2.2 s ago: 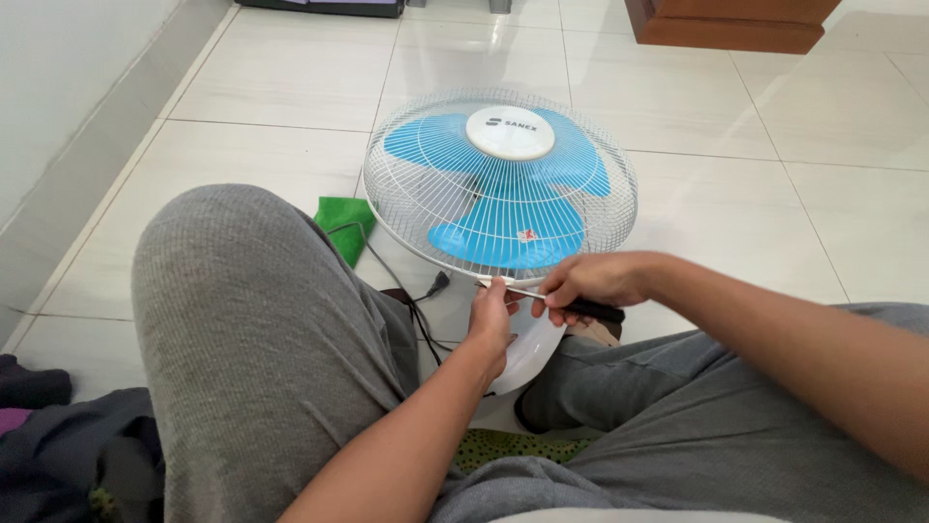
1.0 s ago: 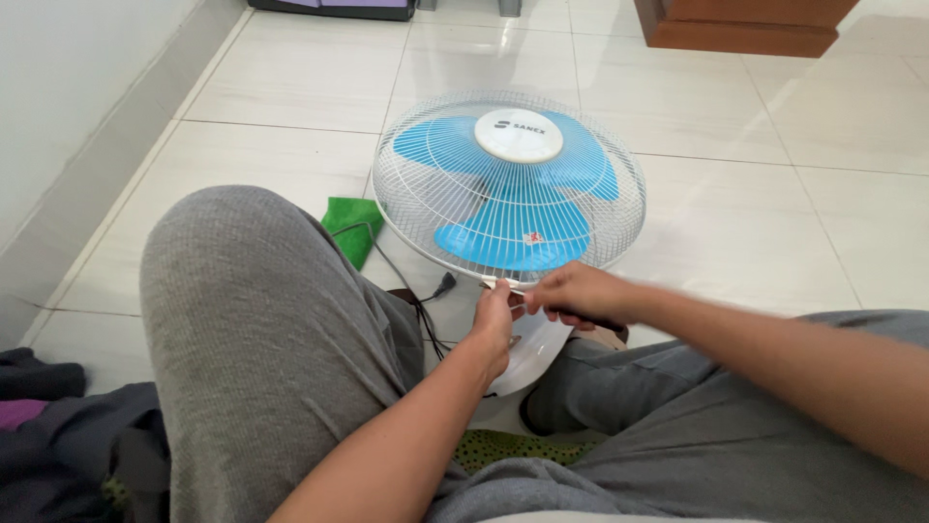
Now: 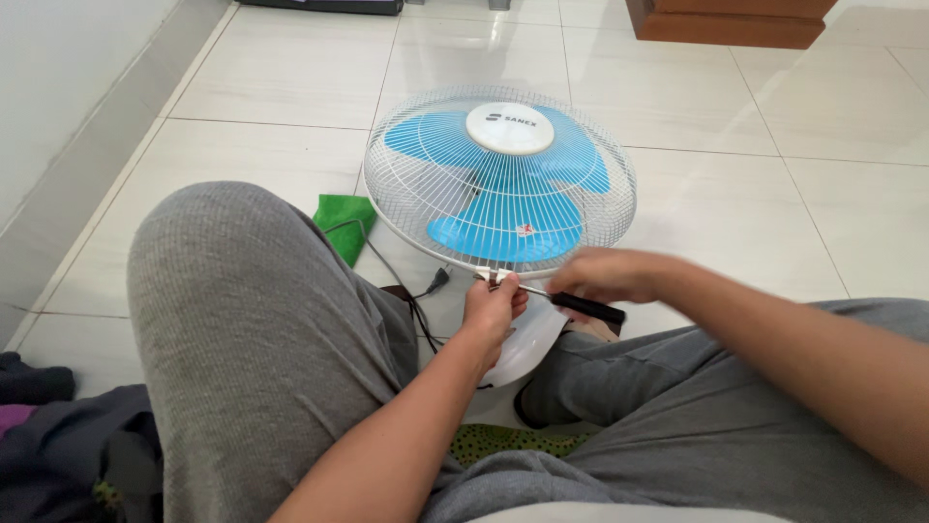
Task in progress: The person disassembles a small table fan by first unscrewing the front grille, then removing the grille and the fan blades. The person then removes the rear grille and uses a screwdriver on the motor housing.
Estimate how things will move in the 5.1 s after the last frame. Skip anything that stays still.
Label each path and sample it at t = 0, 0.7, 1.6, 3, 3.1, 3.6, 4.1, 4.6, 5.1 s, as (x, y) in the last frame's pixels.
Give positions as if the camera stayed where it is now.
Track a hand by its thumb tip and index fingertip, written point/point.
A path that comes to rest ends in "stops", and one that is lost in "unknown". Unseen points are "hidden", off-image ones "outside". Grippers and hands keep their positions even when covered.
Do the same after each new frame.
black-handled screwdriver: (566, 301) (546, 287) (544, 285) (546, 295) (547, 295) (543, 302) (545, 290) stops
left hand: (512, 276)/(516, 284) (485, 266)/(502, 278) (483, 266)/(502, 278) (491, 271)/(507, 284) stops
right hand: (542, 287)/(550, 309) (559, 275)/(568, 304) (553, 297)/(553, 276) (549, 308)/(552, 296) (550, 309)/(552, 298) (542, 308)/(546, 310) (554, 300)/(538, 283) (539, 298)/(527, 283) (539, 296)/(540, 296)

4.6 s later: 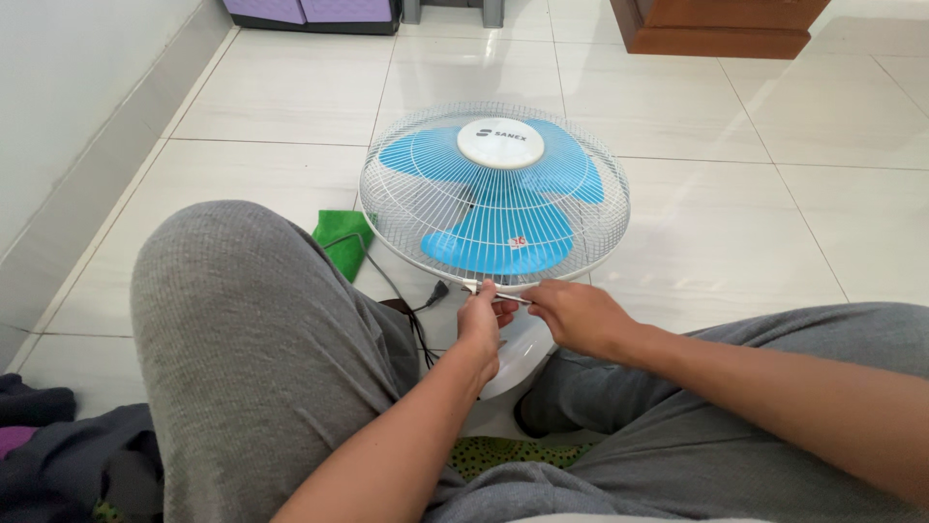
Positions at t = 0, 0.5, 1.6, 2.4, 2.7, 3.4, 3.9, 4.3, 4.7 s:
right hand: (535, 311)/(524, 296) (536, 309)/(537, 309) (533, 310)/(541, 325) (538, 314)/(539, 340) (539, 317)/(547, 306) (541, 313)/(553, 329) (540, 317)/(550, 319) (541, 314)/(550, 307) (541, 310)/(545, 332)

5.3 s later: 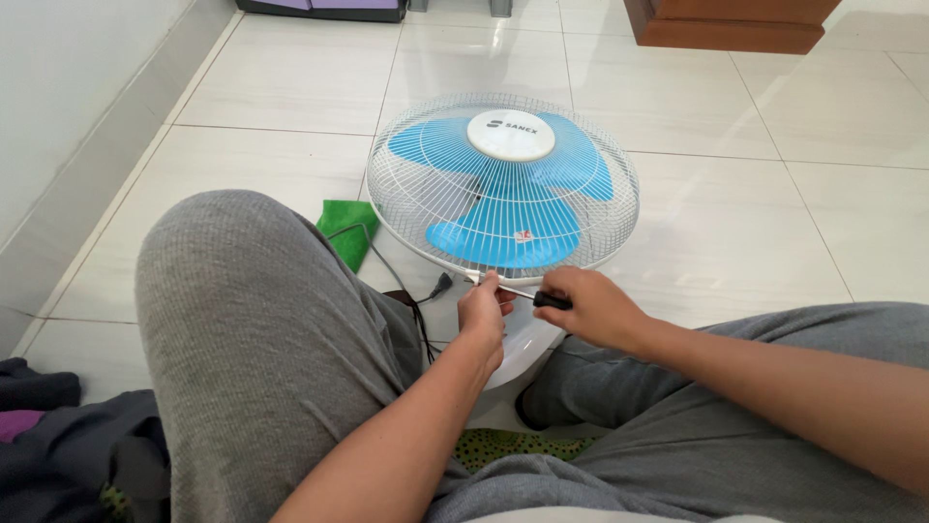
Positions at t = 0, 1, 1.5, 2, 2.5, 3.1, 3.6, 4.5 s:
right hand: (534, 312)/(542, 294) (536, 301)/(531, 310) (537, 306)/(538, 293) (565, 289)/(585, 328) (569, 283)/(584, 313) (561, 310)/(561, 340) (554, 311)/(563, 296) (546, 301)/(553, 288)

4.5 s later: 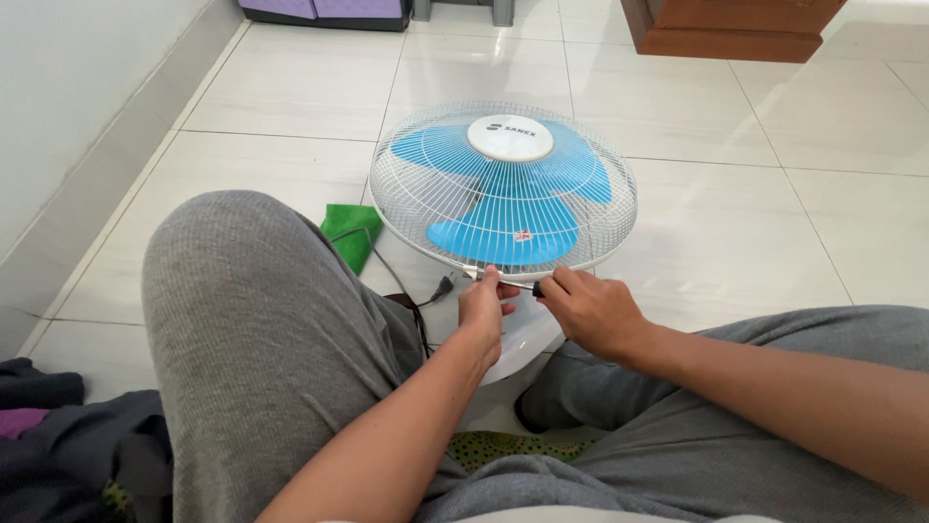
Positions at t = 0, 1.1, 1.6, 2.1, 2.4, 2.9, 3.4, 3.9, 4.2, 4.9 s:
right hand: (544, 303)/(552, 290) (558, 298)/(554, 291) (542, 296)/(553, 274) (580, 270)/(593, 296) (579, 277)/(586, 289) (570, 287)/(570, 321) (560, 305)/(571, 287) (567, 299)/(566, 285) (564, 295)/(556, 315) (563, 305)/(563, 297)

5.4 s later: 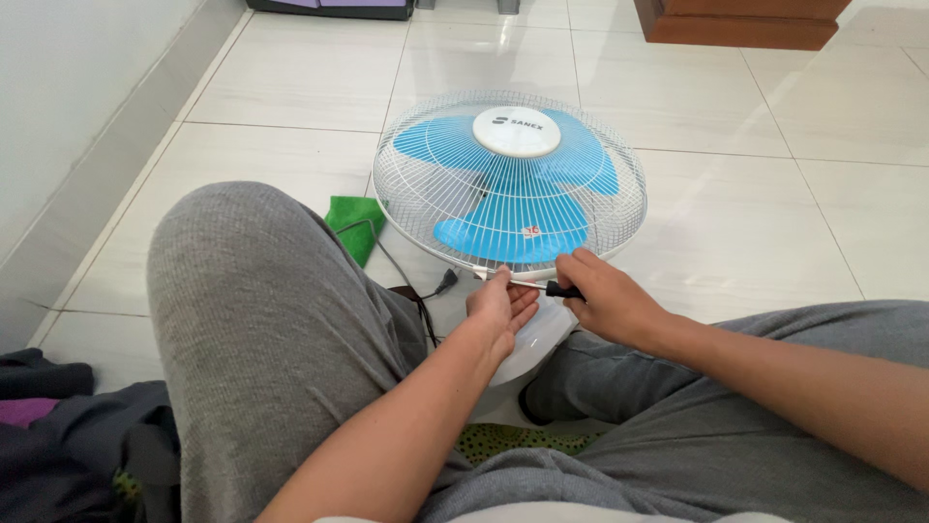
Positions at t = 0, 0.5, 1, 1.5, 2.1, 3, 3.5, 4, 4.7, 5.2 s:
right hand: (567, 306)/(570, 285) (574, 288)/(594, 313) (578, 278)/(598, 287) (567, 285)/(571, 310) (564, 300)/(564, 304) (554, 309)/(553, 289) (559, 308)/(554, 292) (553, 307)/(553, 288) (564, 307)/(579, 297) (564, 298)/(569, 288)

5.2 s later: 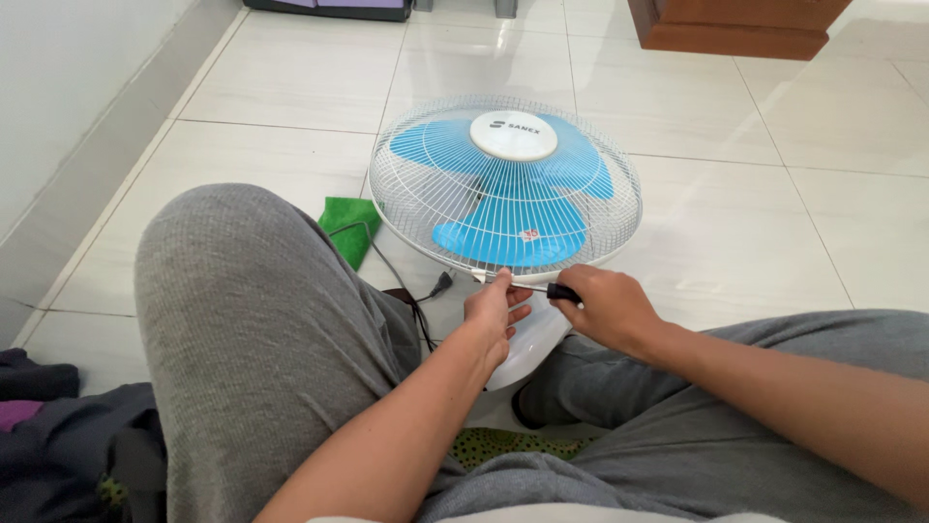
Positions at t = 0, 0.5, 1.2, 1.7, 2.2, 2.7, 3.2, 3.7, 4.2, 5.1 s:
black-handled screwdriver: (559, 292) (560, 293) (646, 326) (643, 301) (616, 297) (602, 291) (597, 290) (592, 281) stops
left hand: (506, 271)/(522, 284) (507, 275)/(522, 285) (509, 278)/(518, 288) (505, 284)/(516, 294) (489, 281)/(505, 294) (491, 284)/(507, 296) (491, 286)/(507, 300) (492, 283)/(507, 296) (415, 240)/(402, 260) (384, 162)/(356, 199)
right hand: (557, 300)/(563, 290) (547, 302)/(541, 292) (638, 338)/(627, 319) (632, 302)/(637, 298) (609, 301)/(618, 299) (599, 291)/(598, 276) (592, 283)/(601, 279) (658, 154)/(642, 192) (625, 164)/(637, 196) (624, 168)/(633, 200)

